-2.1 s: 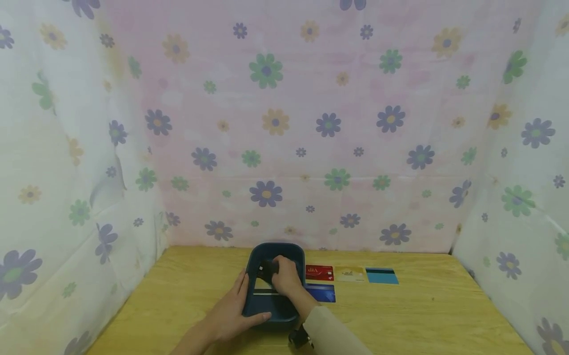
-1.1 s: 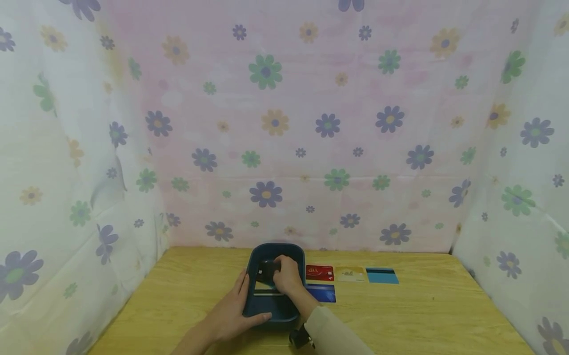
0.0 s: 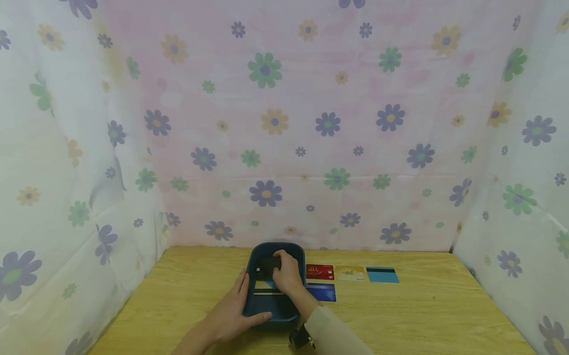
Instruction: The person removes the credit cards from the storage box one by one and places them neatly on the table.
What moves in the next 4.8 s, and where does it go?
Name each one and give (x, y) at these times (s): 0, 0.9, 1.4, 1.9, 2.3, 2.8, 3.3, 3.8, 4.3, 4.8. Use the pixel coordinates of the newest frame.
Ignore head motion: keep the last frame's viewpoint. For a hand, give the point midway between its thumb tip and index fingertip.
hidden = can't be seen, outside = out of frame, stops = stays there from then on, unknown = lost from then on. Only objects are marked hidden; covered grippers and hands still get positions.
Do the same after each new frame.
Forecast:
black credit card: (269, 269) (268, 269) (267, 270) (266, 273) (274, 275) (291, 276) (307, 274) (323, 275) (340, 277) (352, 282)
right hand: (268, 261) (268, 262) (267, 261) (266, 265) (275, 265) (291, 267) (308, 268) (325, 270) (341, 271) (354, 276)

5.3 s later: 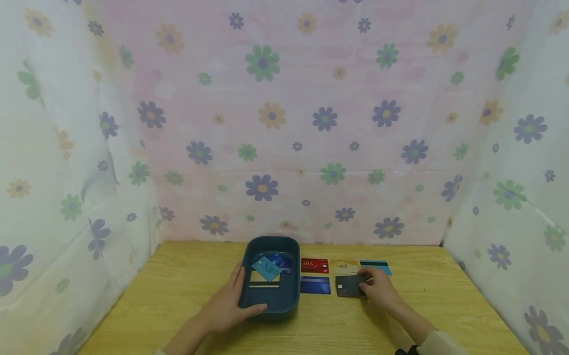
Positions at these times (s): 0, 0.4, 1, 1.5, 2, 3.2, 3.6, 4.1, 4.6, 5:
right hand: (353, 280) (349, 282) (346, 280) (345, 281) (345, 282) (339, 279) (330, 279) (322, 278) (310, 275) (301, 271)

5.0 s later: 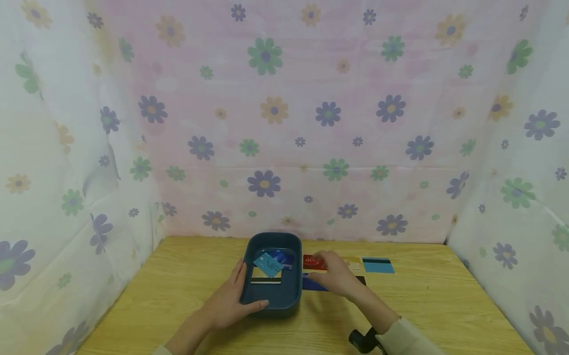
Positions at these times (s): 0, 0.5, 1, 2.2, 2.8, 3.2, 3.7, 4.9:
right hand: (303, 268) (292, 266) (284, 268) (266, 265) (263, 263) (264, 268) (265, 273) (265, 265)

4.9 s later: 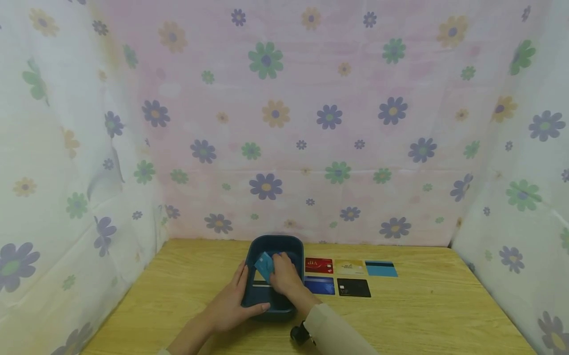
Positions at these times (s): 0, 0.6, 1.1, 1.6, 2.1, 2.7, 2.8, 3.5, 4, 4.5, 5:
light blue credit card with chip: (265, 265) (267, 263) (266, 261) (265, 264) (265, 264) (264, 261) (264, 260) (276, 260) (286, 260) (295, 260) (302, 265)
right hand: (266, 268) (268, 261) (267, 257) (267, 256) (267, 256) (267, 253) (267, 251) (279, 253) (290, 253) (299, 254) (306, 258)

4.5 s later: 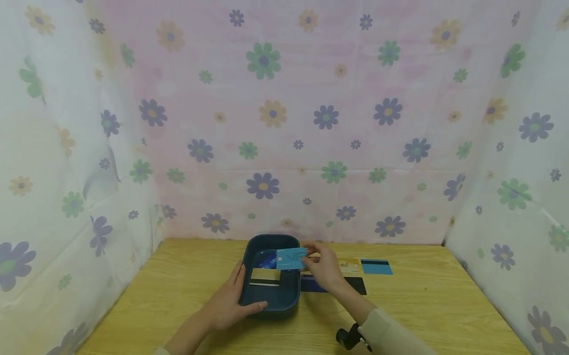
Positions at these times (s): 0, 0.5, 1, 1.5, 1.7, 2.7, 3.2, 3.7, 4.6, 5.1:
light blue credit card with chip: (292, 258) (299, 264) (307, 264) (316, 266) (321, 266) (353, 275) (375, 277) (383, 283) stops
right hand: (296, 252) (303, 257) (311, 259) (321, 260) (326, 261) (359, 270) (380, 272) (388, 277) (385, 278) (384, 279)

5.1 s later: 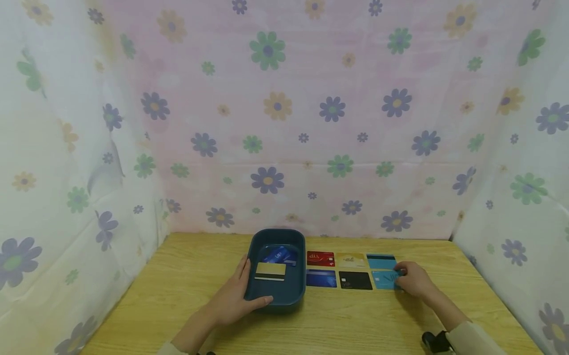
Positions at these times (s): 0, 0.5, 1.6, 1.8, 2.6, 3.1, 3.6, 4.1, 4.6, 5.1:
right hand: (390, 275) (391, 275) (391, 276) (391, 276) (390, 278) (390, 277) (385, 269) (366, 268) (352, 269) (337, 269)

